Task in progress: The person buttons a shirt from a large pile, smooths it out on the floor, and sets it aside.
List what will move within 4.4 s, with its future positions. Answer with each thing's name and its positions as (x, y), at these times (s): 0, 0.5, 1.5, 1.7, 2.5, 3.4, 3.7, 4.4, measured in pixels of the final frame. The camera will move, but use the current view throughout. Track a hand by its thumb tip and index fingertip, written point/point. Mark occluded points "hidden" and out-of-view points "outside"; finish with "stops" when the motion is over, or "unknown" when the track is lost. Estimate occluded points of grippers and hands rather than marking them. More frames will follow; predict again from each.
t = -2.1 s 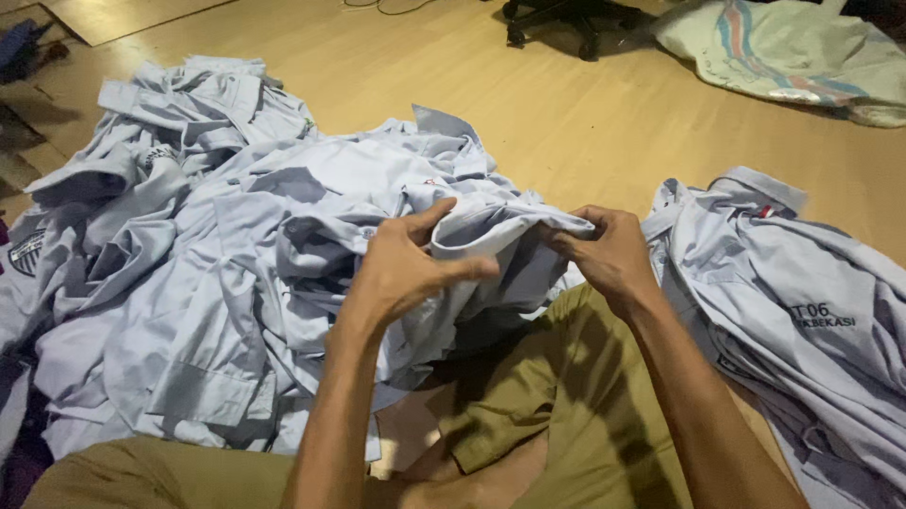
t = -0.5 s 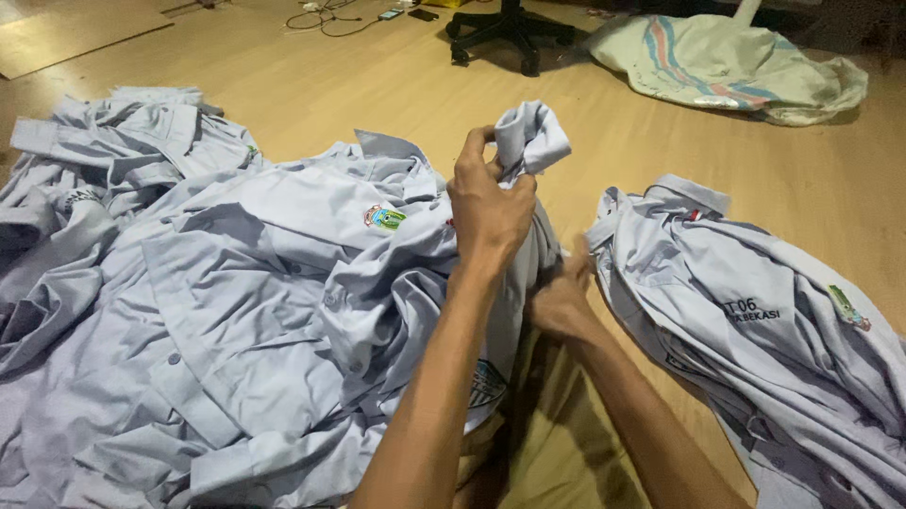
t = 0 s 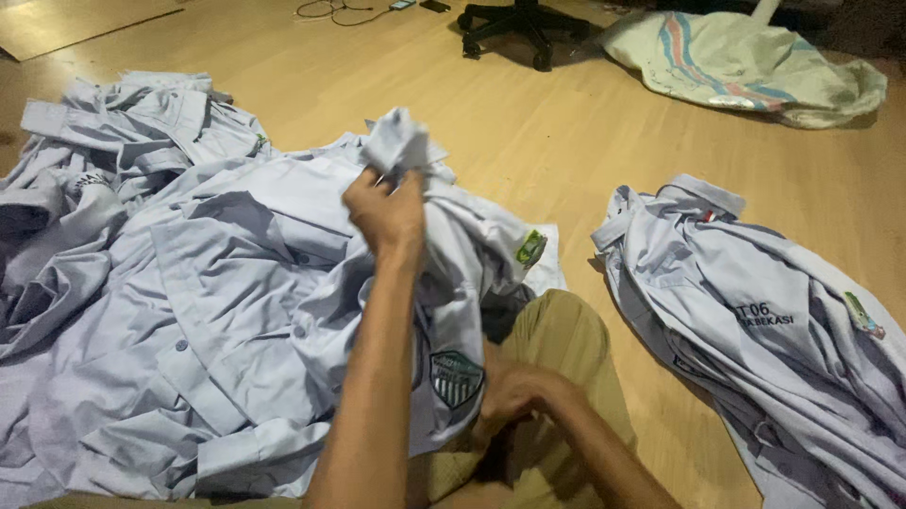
light blue uniform shirt: (453, 290) (366, 274) (266, 316) (257, 321) (396, 233) (590, 249) (730, 234) (700, 262)
left hand: (416, 169)/(410, 182) (220, 206)/(207, 210) (63, 278)/(69, 289) (63, 265)/(50, 304) (164, 171)/(154, 181) (411, 155)/(417, 145) (541, 118)/(543, 112) (572, 179)/(534, 146)
right hand: (476, 450)/(497, 416) (459, 308)/(477, 253) (379, 284)/(385, 269) (395, 345)/(411, 321) (598, 208)/(581, 179) (798, 305)/(809, 295) outside (829, 373)/(832, 323)

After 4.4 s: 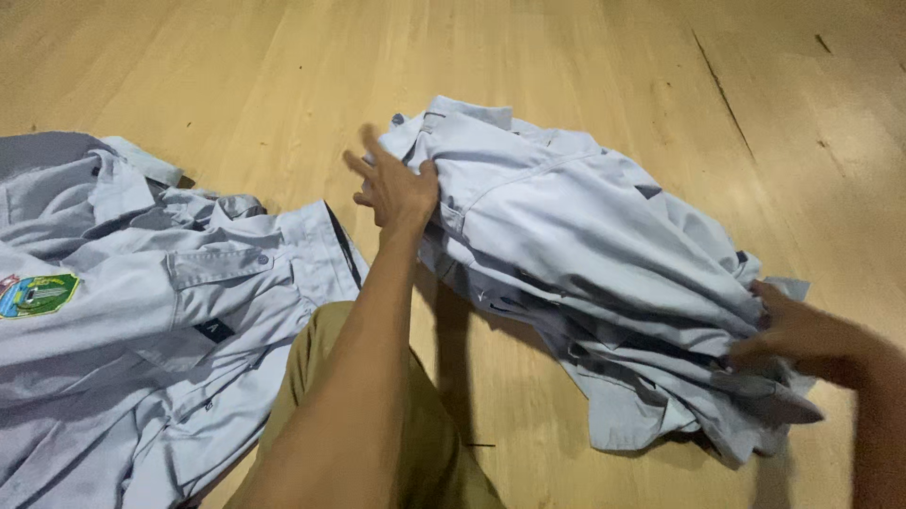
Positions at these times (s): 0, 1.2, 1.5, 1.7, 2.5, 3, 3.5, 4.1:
light blue uniform shirt: (580, 247) (725, 326) (716, 330) (716, 328) (739, 332) (744, 321) (745, 319) (745, 339)
left hand: (422, 165)/(367, 129) (666, 261)/(634, 213) (615, 244)/(595, 192) (564, 231)/(498, 205) (604, 223)/(532, 153) (616, 221)/(568, 164) (662, 202)/(622, 158) (671, 255)/(597, 244)
right hand: (727, 357)/(731, 292) (843, 410)/(901, 384) outside outside outside outside (880, 503)/outside outside

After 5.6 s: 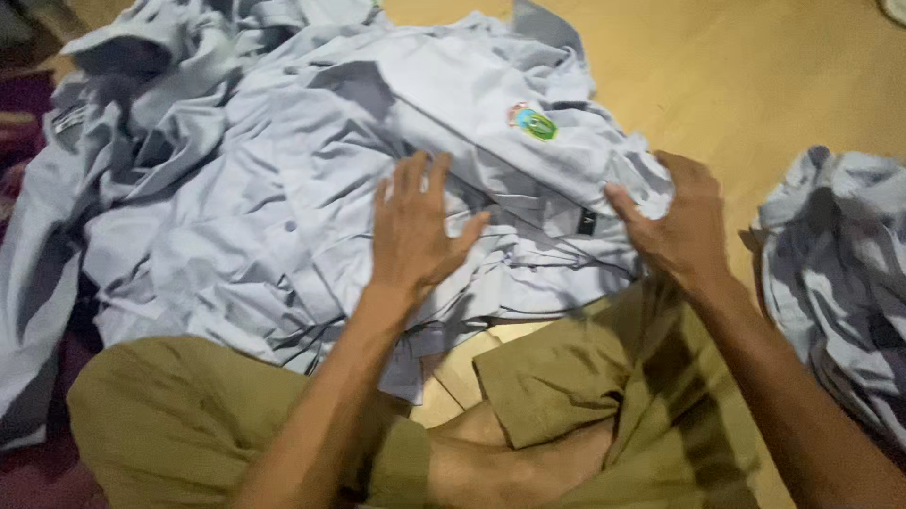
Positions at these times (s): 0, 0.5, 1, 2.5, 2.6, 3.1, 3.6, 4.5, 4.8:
light blue uniform shirt: (517, 141) (517, 141) (517, 141) (266, 197) (255, 202) (227, 235) (200, 268) (158, 288) (152, 284)
left hand: (482, 221)/(449, 157) (343, 262)/(280, 191) (316, 249)/(262, 201) (221, 325)/(151, 282) (261, 299)/(192, 230) (265, 273)/(238, 235) (118, 312)/(54, 284) (294, 339)/(203, 280) (226, 343)/(212, 326)
right hand: (607, 190)/(654, 157) (408, 219)/(450, 140) (393, 278)/(417, 224) (383, 199)/(384, 186) (369, 214)/(367, 195) (361, 221)/(401, 142) (403, 234)/(411, 216) (390, 232)/(399, 229) (405, 215)/(429, 226)

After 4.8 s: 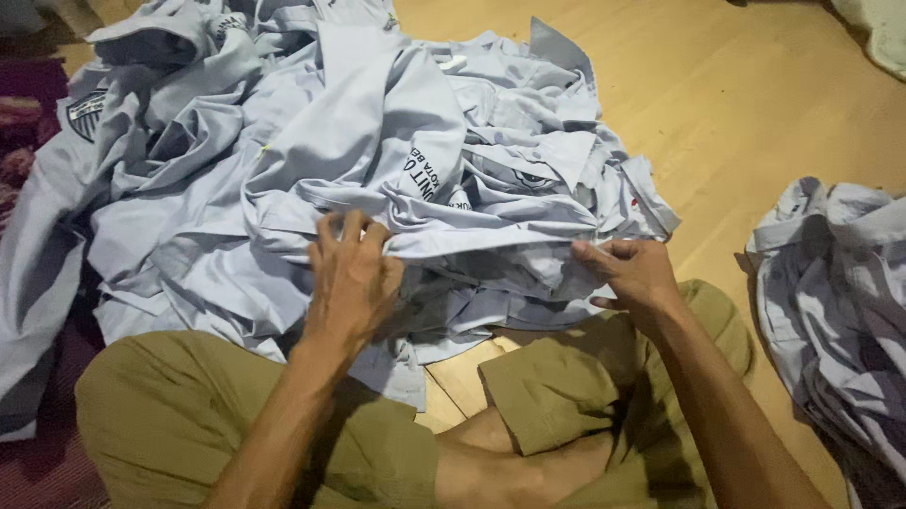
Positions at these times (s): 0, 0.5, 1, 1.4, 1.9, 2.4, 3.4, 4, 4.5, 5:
light blue uniform shirt: (403, 191) (405, 226) (406, 231) (402, 224) (414, 221) (402, 223) (412, 221) (415, 227) (406, 217) (417, 204)
left hand: (385, 266)/(384, 248) (306, 248)/(328, 255) (282, 249)/(275, 221) (276, 207)/(236, 182) (333, 230)/(310, 221) (367, 224)/(369, 218) (398, 255)/(368, 184) (347, 243)/(356, 229) (299, 206)/(288, 196) (374, 177)/(336, 154)
right hand: (572, 245)/(585, 266) (556, 232)/(572, 244) (578, 273)/(575, 268) (579, 240)/(588, 230) (588, 209)/(593, 204) (399, 232)/(397, 222) (530, 216)/(520, 206) (597, 192)/(580, 193) (578, 197)/(596, 209) (527, 173)/(543, 187)

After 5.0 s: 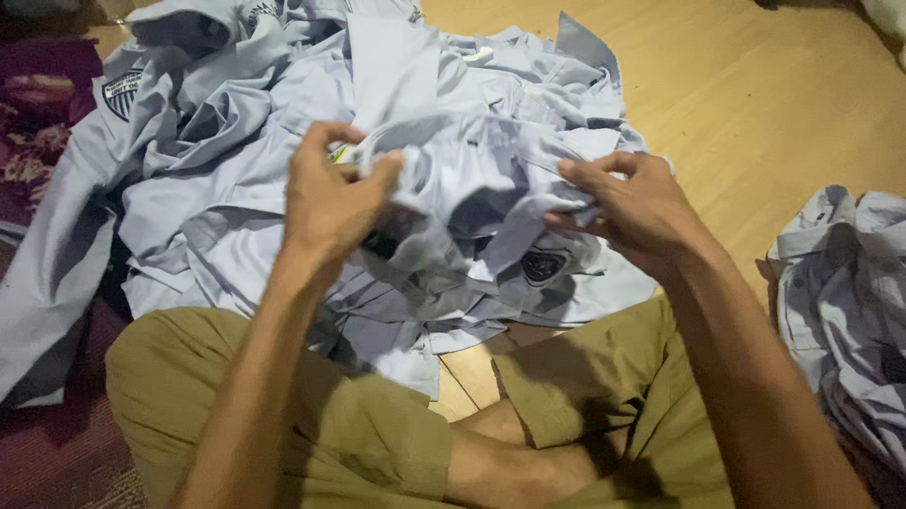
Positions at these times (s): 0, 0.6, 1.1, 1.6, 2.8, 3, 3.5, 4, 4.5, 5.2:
light blue uniform shirt: (446, 191) (433, 183) (425, 184) (428, 182) (433, 192) (440, 204) (443, 212) (443, 205) (440, 210) (430, 202)
left hand: (403, 163)/(366, 139) (449, 194)/(441, 157) (444, 197)/(441, 199) (448, 200)/(425, 185) (463, 221)/(461, 210) (507, 247)/(506, 263) (478, 208)/(435, 208) (449, 203)/(421, 193) (477, 224)/(452, 212) (435, 246)/(432, 217)
right hand: (556, 164)/(570, 180) (487, 195)/(492, 147) (445, 196)/(472, 149) (450, 201)/(495, 174) (476, 230)/(476, 180) (489, 256)/(473, 233) (472, 222)/(484, 205) (523, 184)/(523, 167) (482, 216)/(496, 234) (440, 219)/(457, 225)

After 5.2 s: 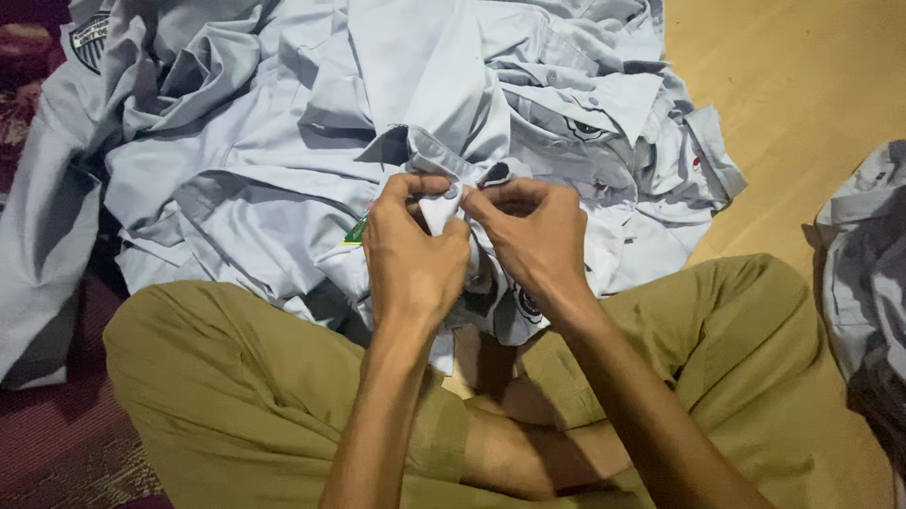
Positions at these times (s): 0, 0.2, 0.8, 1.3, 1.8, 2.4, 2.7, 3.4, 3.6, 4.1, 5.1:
light blue uniform shirt: (446, 170) (448, 170) (468, 172) (472, 171) (465, 177) (465, 174) (464, 173) (460, 179) stops
left hand: (452, 222)/(449, 188) (442, 193)/(437, 190) (433, 194)/(447, 182) (482, 195)/(491, 189) (514, 203)/(510, 206) (508, 196)/(509, 199) (479, 205)/(488, 203) (489, 217)/(488, 217) (473, 206)/(475, 211) (490, 205)/(494, 210) (489, 205)/(497, 212)
right hand: (457, 190)/(476, 196) (488, 184)/(491, 189) (579, 126)/(564, 167) (545, 208)/(540, 147) (532, 192)/(537, 207) (535, 182)/(535, 219) (507, 182)/(507, 220) (515, 180)/(520, 203) (528, 174)/(516, 202) (506, 191)/(514, 219) (516, 196)/(512, 217)

